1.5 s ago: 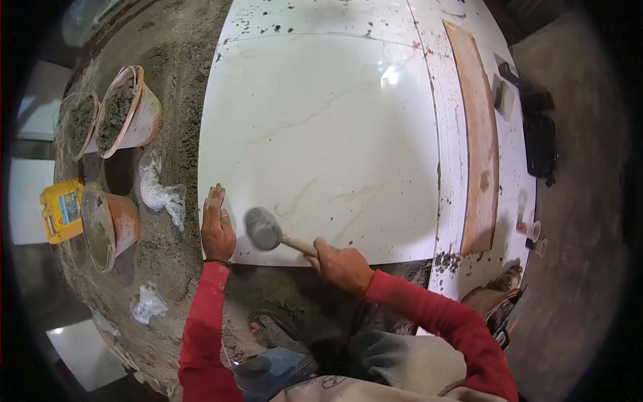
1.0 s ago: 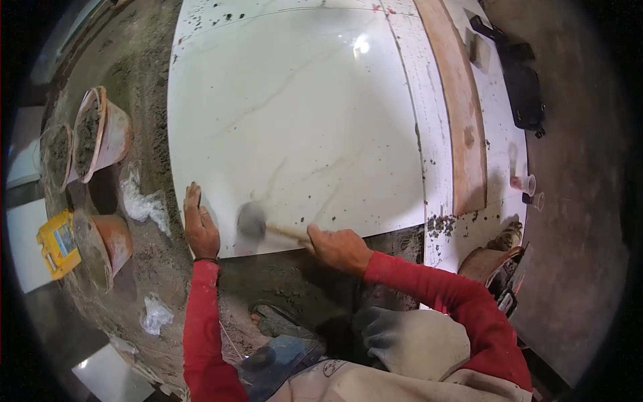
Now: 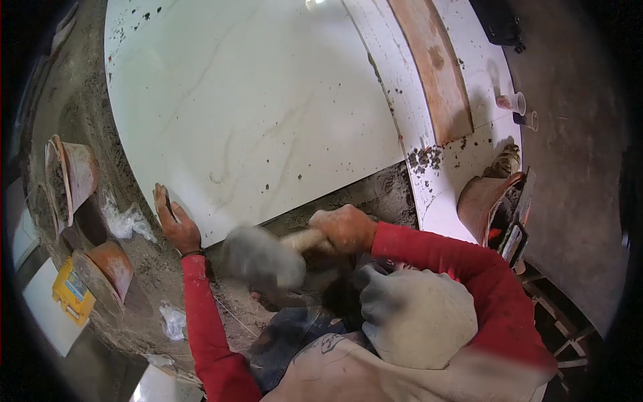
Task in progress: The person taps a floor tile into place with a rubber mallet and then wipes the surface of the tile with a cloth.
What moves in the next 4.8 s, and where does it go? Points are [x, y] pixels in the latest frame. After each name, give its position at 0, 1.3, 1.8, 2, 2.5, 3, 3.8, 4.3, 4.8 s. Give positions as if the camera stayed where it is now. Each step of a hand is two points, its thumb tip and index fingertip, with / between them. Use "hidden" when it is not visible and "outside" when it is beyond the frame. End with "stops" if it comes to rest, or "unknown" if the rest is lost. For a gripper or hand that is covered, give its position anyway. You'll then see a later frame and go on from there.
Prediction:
rubber mallet with wooden handle: [287, 247] [304, 187] [302, 230] [302, 230] [302, 230] [302, 230] [283, 263] [241, 199] [215, 149]
left hand: [174, 204]/[164, 187] [202, 185]/[186, 167] [200, 186]/[185, 166] unknown
right hand: [306, 238]/[315, 220] [348, 210]/[354, 183] [383, 181]/[404, 156] [383, 184]/[404, 159] [401, 182]/[410, 157] [406, 184]/[409, 160] [339, 235]/[332, 221] [297, 191]/[301, 175] [270, 159]/[277, 149]

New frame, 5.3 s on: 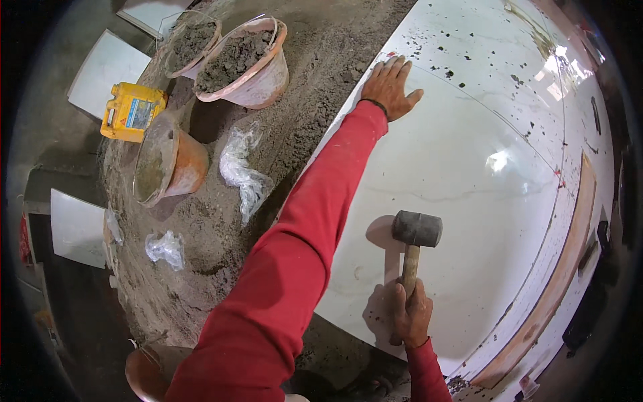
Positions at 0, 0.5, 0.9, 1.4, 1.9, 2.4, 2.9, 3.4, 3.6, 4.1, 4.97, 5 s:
rubber mallet with wooden handle: [413, 253] [443, 237] [438, 218] [412, 239] [398, 280] [382, 321] [386, 351] [378, 376] [308, 387] [176, 358] [185, 332] [184, 335]
right hand: [399, 286]/[403, 285] [430, 267]/[441, 251] [428, 265]/[438, 263] [408, 279]/[421, 280] [395, 307]/[406, 305] [399, 335]/[406, 335] [390, 341]/[401, 336] [374, 332]/[377, 325] [310, 343]/[307, 328] [207, 370]/[211, 366] [230, 347]/[237, 341] [227, 347]/[234, 341]

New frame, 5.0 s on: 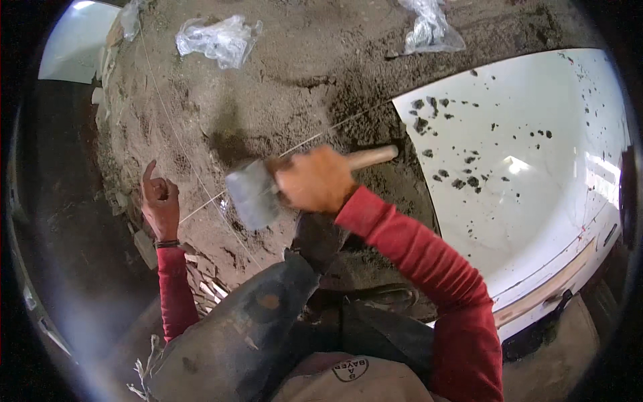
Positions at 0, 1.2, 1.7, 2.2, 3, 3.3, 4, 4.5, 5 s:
rubber mallet with wooden handle: [286, 181] [202, 270] [206, 259] [209, 258] [284, 171] [303, 179] [238, 204] [279, 152] [535, 149]
left hand: [169, 181]/[157, 161] [181, 166]/[176, 153] [178, 162]/[175, 152] [182, 165]/[179, 156] [170, 170]/[168, 158] [178, 166]/[177, 158] [178, 164]/[179, 156] [194, 145]/[196, 130] [440, 144]/[448, 98]
right hand: [270, 204]/[286, 196] [198, 268]/[209, 259] [204, 255]/[216, 246] [203, 259]/[213, 253] [280, 187]/[282, 177] [280, 195]/[284, 184] [247, 211]/[255, 181] [283, 164]/[294, 133] [532, 145]/[524, 150]

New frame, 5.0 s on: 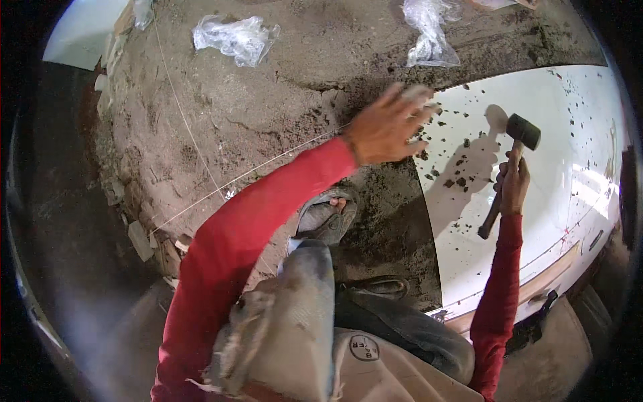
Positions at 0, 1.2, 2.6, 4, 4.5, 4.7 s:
rubber mallet with wooden handle: [515, 154] [501, 168] [497, 219] [521, 238] stops
left hand: [429, 147]/[437, 108] [388, 133]/[379, 104] [373, 122]/[369, 108] unknown
right hand: [512, 150]/[505, 155] [496, 179]/[492, 177] [486, 224]/[478, 223] [457, 106]/[478, 92] [481, 107]/[504, 100] [411, 152]/[427, 124]

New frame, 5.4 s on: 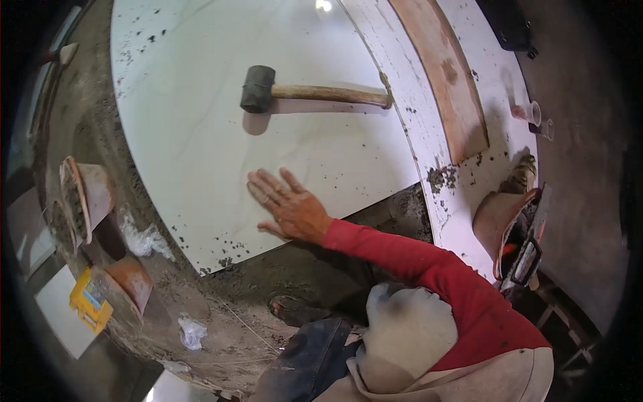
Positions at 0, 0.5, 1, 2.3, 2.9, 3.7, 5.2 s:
crumpled khaki cloth: [521, 175] [521, 175] [521, 175] [521, 291] [318, 37] [187, 5] outside
right hand: [259, 230]/[250, 187] [424, 180]/[429, 154] [441, 240]/[453, 218] [523, 265]/[518, 248] [307, 12]/[313, 2] [172, 12]/outside [210, 1]/outside

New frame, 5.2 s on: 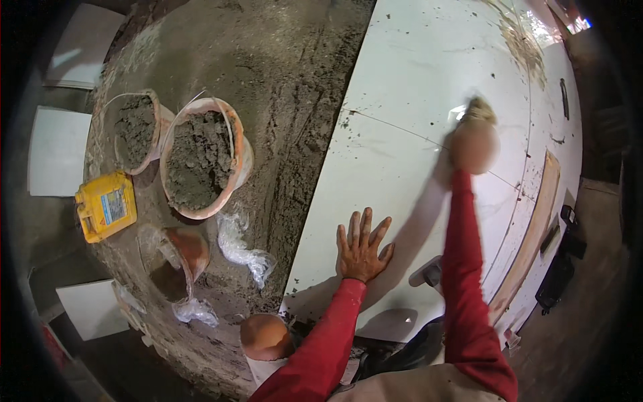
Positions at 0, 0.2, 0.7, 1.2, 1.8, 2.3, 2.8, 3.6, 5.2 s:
rubber mallet with wooden handle: [434, 275] [434, 275] [434, 275] [434, 275] [434, 275] [460, 273] [410, 220] [412, 225] [460, 250]
crumpled khaki cloth: [475, 121] [373, 79] [380, 134] [334, 149] [428, 185] stops
left hand: [390, 246]/[387, 217] [391, 244]/[390, 215] [393, 246]/[387, 219] [392, 244]/[385, 218] [390, 243]/[388, 214] [417, 164]/[401, 123] [404, 147]/[396, 112] [401, 145]/[394, 112] [407, 130]/[383, 115]
right hand: [461, 126]/[481, 119] [376, 96]/[390, 73] [370, 150]/[382, 127] [339, 174]/[347, 146] [437, 275]/[458, 254] [461, 285]/[468, 281] [419, 263]/[427, 241] [414, 270]/[420, 251] [441, 282]/[447, 271]

